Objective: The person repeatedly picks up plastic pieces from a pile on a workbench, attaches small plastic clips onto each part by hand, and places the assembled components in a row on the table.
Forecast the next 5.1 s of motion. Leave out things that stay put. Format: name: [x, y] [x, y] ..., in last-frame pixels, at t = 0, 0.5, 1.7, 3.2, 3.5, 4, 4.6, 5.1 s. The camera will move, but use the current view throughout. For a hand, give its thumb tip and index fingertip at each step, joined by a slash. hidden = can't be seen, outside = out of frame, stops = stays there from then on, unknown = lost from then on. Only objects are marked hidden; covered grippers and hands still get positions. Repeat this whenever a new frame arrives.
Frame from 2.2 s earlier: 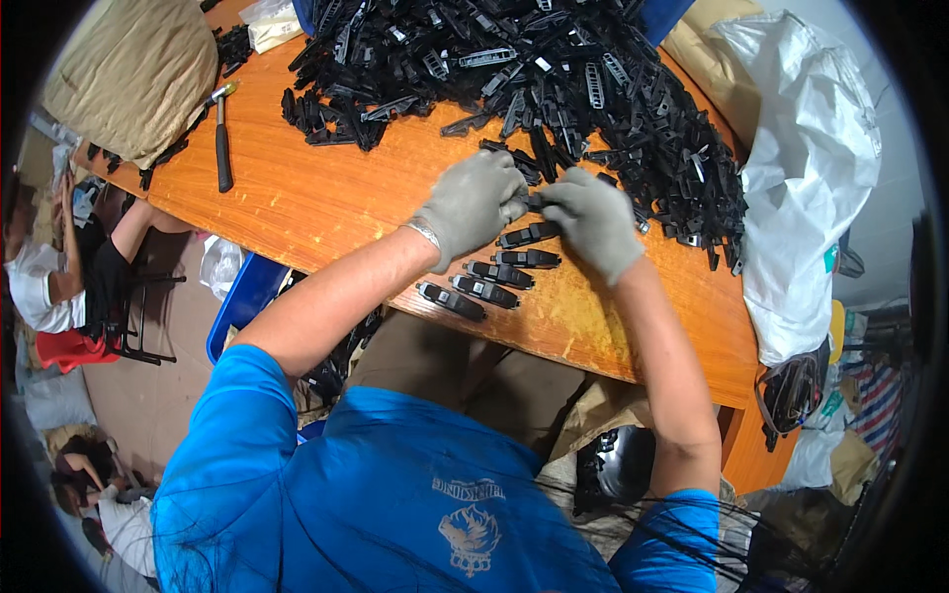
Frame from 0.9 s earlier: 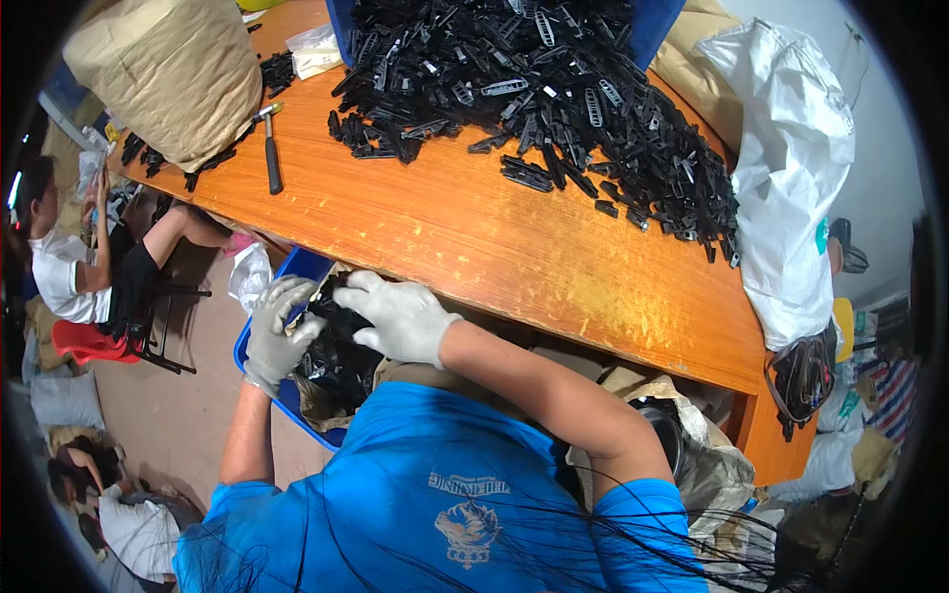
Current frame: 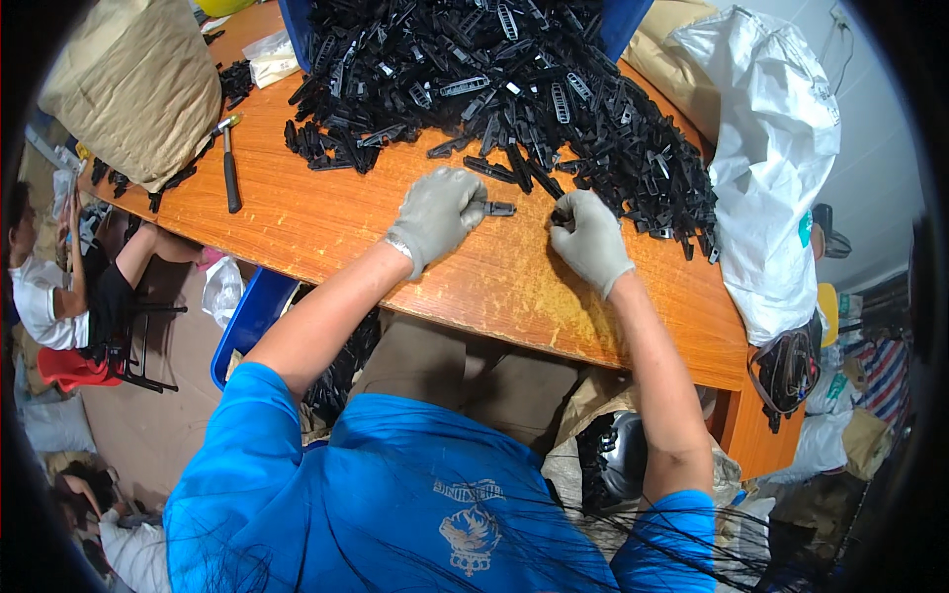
long black plastic piece: [495, 209] [485, 234] [482, 258] stops
long black plastic piece: [491, 169] [491, 169] [491, 169] [499, 214] [500, 216] [493, 218] [495, 244] [495, 244]
small black plastic clip: [560, 218] [522, 252] [499, 262] stops
small black plastic clip: hidden hidden hidden [549, 241] [520, 215] [506, 222] [508, 250] [508, 250]
small black plastic clip: hidden hidden hidden hidden hidden hidden [610, 214] [548, 241]
left hand: [476, 211]/[472, 201] [465, 238]/[468, 222] [473, 198]/[476, 179] [485, 218]/[482, 205] [483, 219]/[484, 211] [481, 219]/[488, 211] [527, 186]/[519, 170] [495, 215]/[503, 202]
right hand: [564, 224]/[561, 208] [527, 261]/[529, 251] [610, 232]/[612, 217] [549, 248]/[555, 239] [520, 226]/[522, 212] [508, 233]/[508, 225] [616, 226]/[613, 212] [553, 247]/[558, 236]

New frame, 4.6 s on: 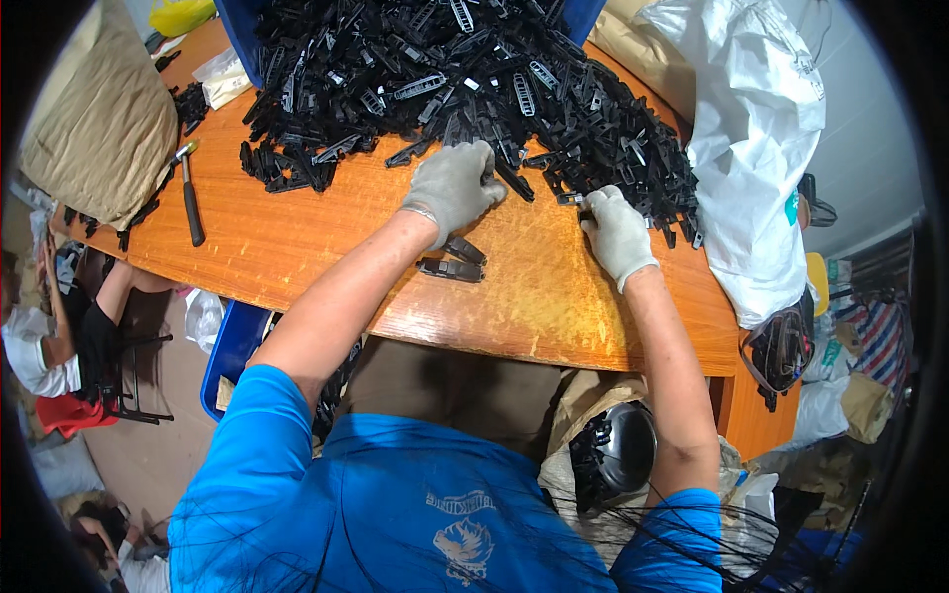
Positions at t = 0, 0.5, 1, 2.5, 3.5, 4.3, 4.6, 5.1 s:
long black plastic piece: hidden [483, 211] [482, 215] [479, 250] stops
long black plastic piece: hidden hidden hidden [491, 206] [487, 212] [490, 238] stops
long black plastic piece: hidden hidden hidden [508, 160] [508, 160] [512, 170] [499, 204] [498, 206]
small black plastic clip: [584, 208] [518, 245] [504, 215] [495, 254] stops
small black plastic clip: hidden hidden hidden [547, 231] [500, 213] [505, 242] stops
small black plastic clip: hidden hidden hidden hidden hidden [544, 199] [547, 213] [520, 203]
left hand: [494, 188]/[484, 172] [462, 221]/[470, 207] [467, 219]/[467, 209] [478, 210]/[482, 195] [474, 214]/[476, 202] [495, 182]/[495, 173] [494, 198]/[493, 187] [482, 206]/[478, 195]
right hand: [591, 220]/[587, 206] [526, 251]/[530, 238] [510, 224]/[511, 210] [536, 236]/[538, 224] [502, 222]/[505, 216] [543, 204]/[554, 200] [542, 216]/[545, 205] [525, 213]/[526, 200]

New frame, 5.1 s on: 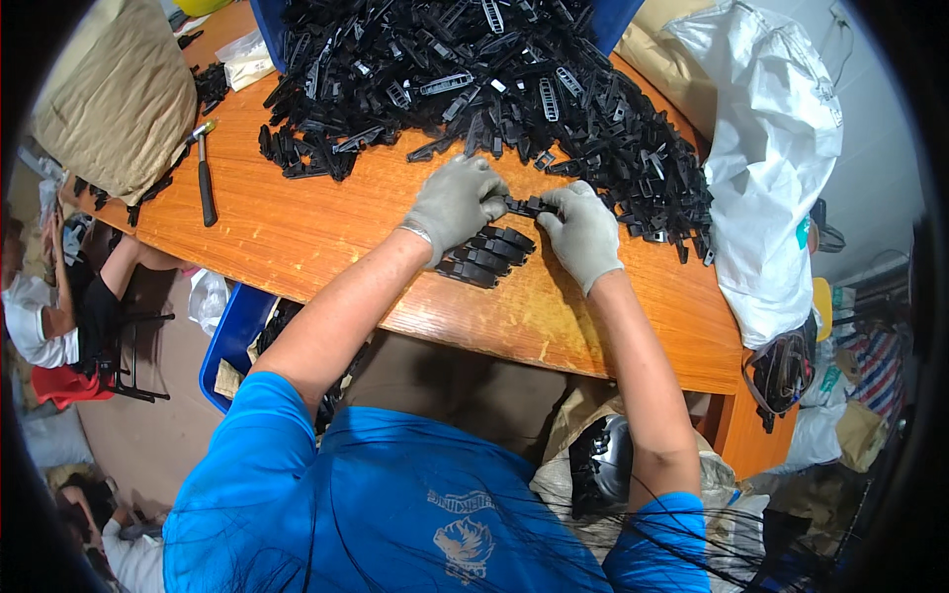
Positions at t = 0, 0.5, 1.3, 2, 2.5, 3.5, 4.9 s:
long black plastic piece: [517, 208] [517, 204] [515, 229] [515, 229] [515, 229] [515, 229] hidden
small black plastic clip: [540, 206] [528, 206] [530, 233] [530, 233] [530, 233] hidden hidden
small black plastic clip: hidden hidden [549, 161] [537, 200] [543, 211] [526, 198] hidden
left hand: [501, 206]/[498, 196] [503, 210]/[503, 198] [492, 206]/[501, 190] [493, 186]/[495, 172] [500, 203]/[496, 189] [505, 204]/[501, 195] [281, 353]/[257, 310]
right hand: [543, 216]/[546, 204] [524, 216]/[528, 208] [549, 172]/[556, 164] [560, 203]/[559, 189] [544, 200]/[569, 224] [523, 207]/[525, 197] [321, 346]/[297, 305]

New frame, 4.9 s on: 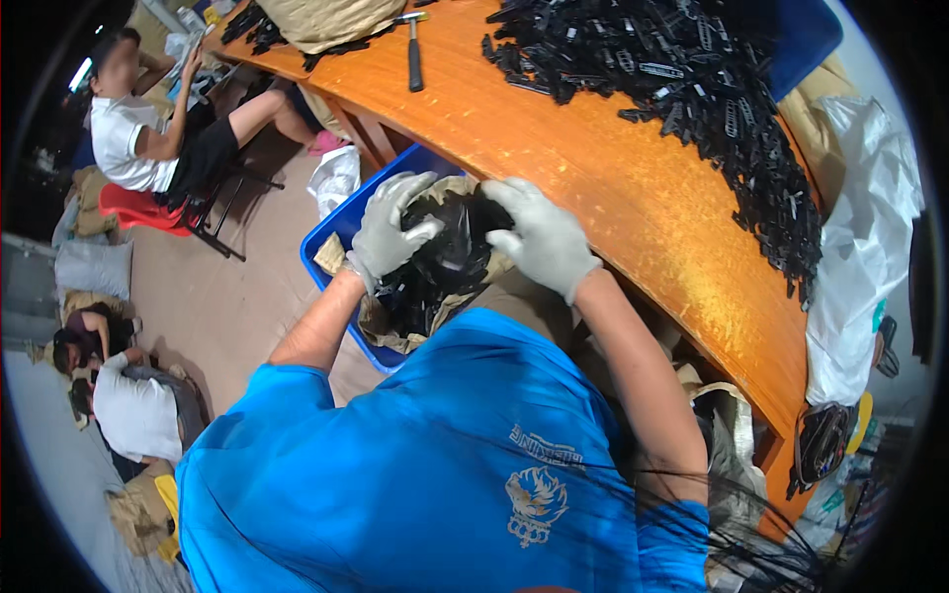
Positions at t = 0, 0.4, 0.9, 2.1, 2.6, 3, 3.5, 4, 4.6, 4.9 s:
long black plastic piece: hidden hidden hidden [590, 168] [602, 182] [604, 186] [612, 202] [611, 200] [605, 212] [604, 214]
small black plastic clip: hidden hidden hidden hidden [649, 207] [648, 207] [645, 205] [660, 226] [632, 214] [625, 216]
left hand: [438, 231]/[435, 182] [420, 181]/[421, 159] [532, 72]/[511, 45] [576, 167]/[581, 154] [590, 185]/[596, 164] [591, 189]/[603, 153] [597, 200]/[614, 177] [588, 199]/[604, 177] [590, 212]/[592, 202] [590, 215]/[592, 205]
right hand: [496, 234]/[490, 187] [626, 193]/[625, 186] [619, 193]/[618, 187] [757, 256]/[763, 233] [715, 221]/[714, 206] [644, 212]/[648, 200] [650, 206]/[647, 204] [677, 244]/[674, 217] [631, 225]/[636, 217] [627, 231]/[630, 217]

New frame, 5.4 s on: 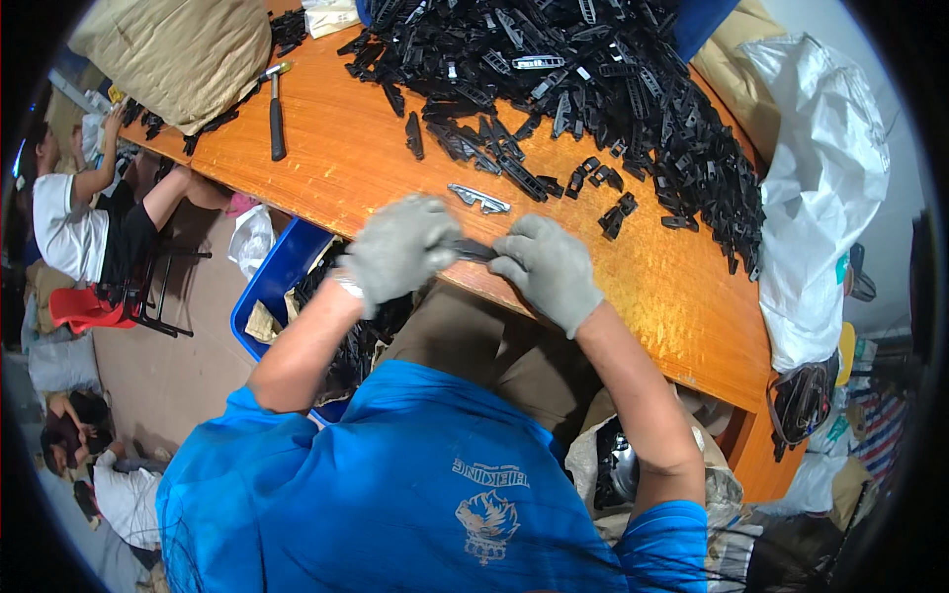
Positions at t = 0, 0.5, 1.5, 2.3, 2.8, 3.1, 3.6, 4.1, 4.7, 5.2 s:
long black plastic piece: [477, 199] [488, 203] [490, 224] hidden hidden hidden hidden hidden hidden hidden
long black plastic piece: [522, 178] [522, 178] [522, 178] [538, 192] [500, 208] [499, 216] [487, 216] hidden hidden hidden
long black plastic piece: hidden hidden hidden hidden [463, 156] [463, 156] [463, 156] [472, 176] [513, 236] [509, 230]
small black plastic clip: [611, 222] [610, 225] [512, 221] hidden hidden hidden hidden hidden hidden hidden
small black plastic clip: hidden hidden hidden hidden [559, 228] [528, 216] [497, 217] hidden hidden hidden
small black plastic clip: hidden hidden hidden hidden [574, 181] [574, 181] [574, 181] [571, 183] [565, 235] [561, 246]
left hand: [447, 255]/[451, 238] [481, 207]/[486, 182] [476, 229]/[474, 220] [523, 191]/[533, 173] [497, 218]/[500, 194] [483, 224]/[479, 213] [472, 223]/[468, 216] [461, 179]/[480, 161] [511, 231]/[515, 223] [499, 247]/[496, 226]
right hand: [499, 267]/[501, 252] [611, 235]/[609, 219] [515, 232]/[514, 218] [553, 188]/[550, 181] [559, 236]/[566, 221] [534, 231]/[535, 215] [498, 230]/[495, 213] [570, 187]/[574, 173] [556, 242]/[565, 229] [565, 256]/[569, 247]

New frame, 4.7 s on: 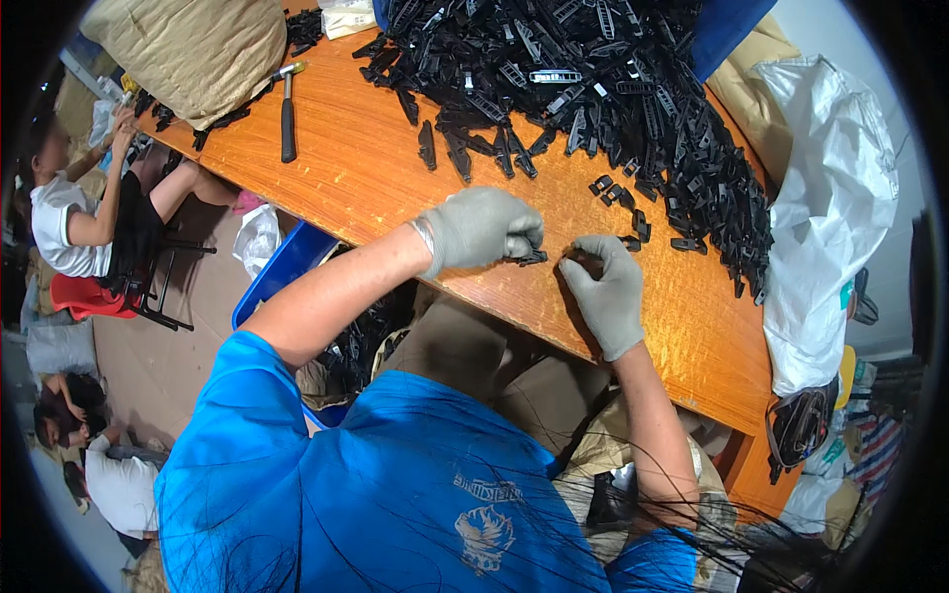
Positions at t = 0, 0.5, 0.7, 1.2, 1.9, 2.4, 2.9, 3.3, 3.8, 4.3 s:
long black plastic piece: [525, 256] [522, 251] [516, 251] [498, 251] hidden hidden hidden hidden hidden hidden
long black plastic piece: hidden hidden hidden hidden hidden [514, 173] [502, 257] [497, 257] [487, 251] [466, 246]
small black plastic clip: [575, 256] [571, 267] [540, 250] [509, 255] hidden hidden hidden hidden hidden hidden
small black plastic clip: [629, 243] [629, 243] [629, 243] [629, 243] [609, 263] [585, 266] [587, 263] [581, 266] [511, 248] [477, 246]
left hand: [522, 250]/[526, 242] [509, 265]/[507, 244] [503, 261]/[499, 249] [485, 256]/[484, 246] [455, 167]/[467, 154] [499, 184]/[508, 166] [484, 251]/[497, 242] [496, 253]/[487, 248] [470, 259]/[473, 243] [458, 258]/[456, 241]
right hand: [566, 263]/[575, 250] [574, 277]/[579, 269] [544, 262]/[545, 247] [512, 267]/[510, 251] [606, 269]/[607, 260] [581, 278]/[583, 255] [580, 274]/[586, 256] [575, 278]/[582, 262] [515, 261]/[514, 250] [475, 257]/[476, 247]

